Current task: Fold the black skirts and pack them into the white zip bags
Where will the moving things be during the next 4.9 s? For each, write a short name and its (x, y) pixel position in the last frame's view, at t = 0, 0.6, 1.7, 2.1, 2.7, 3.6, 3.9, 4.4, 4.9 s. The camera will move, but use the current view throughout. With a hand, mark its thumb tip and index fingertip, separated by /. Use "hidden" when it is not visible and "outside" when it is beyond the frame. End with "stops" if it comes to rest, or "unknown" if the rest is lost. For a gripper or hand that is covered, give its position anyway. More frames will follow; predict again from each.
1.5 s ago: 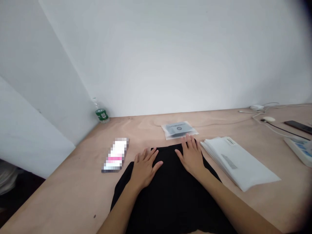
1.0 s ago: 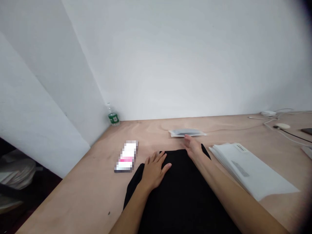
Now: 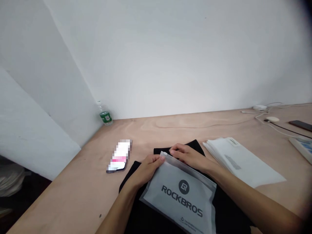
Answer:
frosted ROCKBROS zip bag: (180, 194) (170, 188) (191, 187) (194, 191) (244, 162) (247, 159) stops
small black garment: (179, 195) (169, 190) (189, 189) (190, 194) (154, 186) (182, 185) (182, 185) (178, 177) (178, 190)
left hand: (167, 158)/(167, 168) (150, 156)/(150, 164) (170, 181)/(162, 172) (186, 193)/(180, 185) (144, 189)/(152, 173) (157, 180)/(148, 164) (170, 201)/(169, 179) (133, 154)/(117, 143) (143, 183)/(130, 169)
right hand: (173, 153)/(172, 158) (194, 160)/(198, 166) (205, 170)/(194, 162) (212, 163)/(198, 167) (239, 143)/(246, 146) (216, 169)/(205, 159) (215, 182)/(209, 162) (222, 147)/(215, 134) (219, 165)/(212, 155)

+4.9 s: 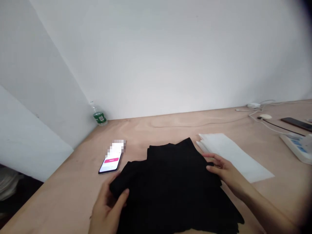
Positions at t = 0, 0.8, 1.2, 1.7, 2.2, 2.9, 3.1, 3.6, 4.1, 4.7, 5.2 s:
small black garment: (167, 190) (165, 192) (166, 194) (170, 195) (169, 184) (168, 188) (168, 189) (166, 185) (166, 185) (163, 187) (162, 185)
left hand: (129, 184)/(119, 170) (118, 188)/(117, 189) unknown
right hand: (207, 163)/(202, 154) (211, 170)/(208, 158) (243, 195)/(239, 200) (190, 170)/(181, 161) (174, 152)/(182, 142) unknown

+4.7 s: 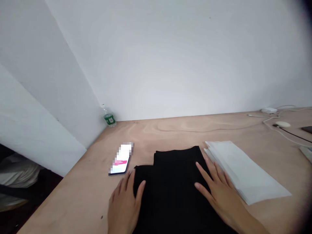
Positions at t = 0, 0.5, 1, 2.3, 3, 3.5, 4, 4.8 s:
small black garment: (170, 194) (169, 192) (174, 193) (180, 195) (178, 196) (176, 199) (178, 203) (175, 196)
left hand: (142, 180)/(135, 169) (125, 181)/(124, 176) (165, 179)/(163, 163) (158, 175)/(161, 172) (155, 174)/(163, 172) unknown
right hand: (196, 182)/(196, 163) (195, 205)/(195, 179) (185, 188)/(189, 167) (212, 164)/(208, 158) (206, 166)/(199, 163) outside/(231, 224) (230, 189)/(225, 188) (218, 185)/(218, 172)

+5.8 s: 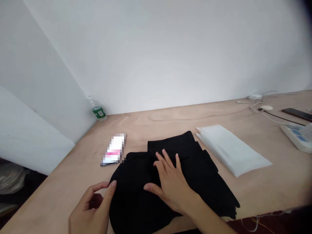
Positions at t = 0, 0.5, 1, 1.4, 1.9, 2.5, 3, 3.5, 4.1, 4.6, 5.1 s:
frosted ROCKBROS zip bag: (234, 149) (234, 149) (234, 149) (234, 149) (234, 149) (234, 149) (234, 149) (234, 149) (234, 149) (237, 148) (177, 136)
small black garment: (159, 182) (177, 174) (174, 172) (169, 170) (177, 175) (181, 179) (173, 166) (171, 168) (172, 169) (173, 170) (176, 174)
left hand: (116, 181)/(109, 186) (166, 168)/(166, 164) (158, 175)/(150, 167) (152, 169)/(135, 157) (168, 181)/(171, 166) (166, 186)/(177, 181) (168, 170)/(171, 154) (168, 172)/(169, 156) (168, 171)/(169, 157) (168, 171)/(169, 156) (165, 168)/(170, 154)
right hand: (146, 189)/(153, 166) (176, 176)/(170, 154) (190, 179)/(180, 165) (182, 182)/(175, 166) (188, 182)/(184, 160) (195, 183)/(187, 164) (173, 166)/(172, 151) (173, 169)/(174, 153) (173, 169)/(174, 153) (202, 151)/(205, 143) (193, 160)/(182, 147)

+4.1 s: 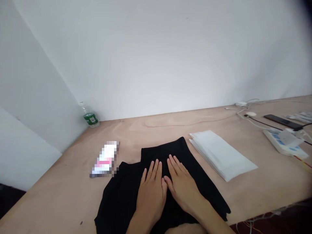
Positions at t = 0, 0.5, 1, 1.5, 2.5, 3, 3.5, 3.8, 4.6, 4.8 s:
frosted ROCKBROS zip bag: (223, 154) (226, 153) (170, 143) (154, 148) (149, 150) (155, 152) (165, 158) (165, 159) (166, 160) (170, 155)
small black garment: (165, 177) (167, 177) (169, 182) (169, 180) (172, 177) (164, 162) (165, 161) (166, 160) (167, 160) (170, 156)
left hand: (161, 179)/(163, 164) (161, 179)/(162, 163) (158, 176)/(163, 161) (146, 175)/(150, 159) (149, 179)/(155, 159) (155, 181)/(167, 162) (158, 184)/(170, 169) (152, 181)/(159, 184) (150, 180)/(150, 188) (142, 177)/(143, 185)
right hand: (166, 177)/(167, 160) (194, 157)/(197, 149) (185, 167)/(175, 154) (178, 165)/(181, 159) (175, 164)/(172, 161) (168, 159)/(165, 154) (172, 151)/(167, 151) (178, 167)/(175, 165) (156, 183)/(153, 185) (171, 174)/(166, 177)

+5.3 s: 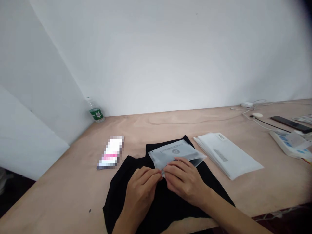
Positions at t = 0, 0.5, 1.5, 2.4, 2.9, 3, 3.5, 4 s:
frosted ROCKBROS zip bag: (175, 155) (172, 165) (172, 168) (175, 168) (174, 128) (175, 120) (175, 126) (175, 126)
small black garment: (175, 156) (172, 164) (172, 167) (175, 167) (177, 130) (178, 121) (177, 126) (177, 126)
large black skirt: (174, 203) (174, 203) (174, 203) (174, 203) (178, 182) (177, 178) (174, 178) (175, 176)
left hand: (158, 177)/(163, 176) (143, 185)/(147, 185) (171, 166)/(167, 151) (161, 154)/(162, 147) (148, 145)/(152, 143) (150, 146)/(152, 143) (149, 149)/(151, 146) (150, 147)/(147, 145)
right hand: (170, 177)/(166, 177) (207, 176)/(202, 176) (173, 163)/(172, 149) (184, 182)/(175, 170) (188, 116)/(187, 117) (187, 109)/(186, 110) (183, 134)/(183, 133) (185, 135)/(186, 134)

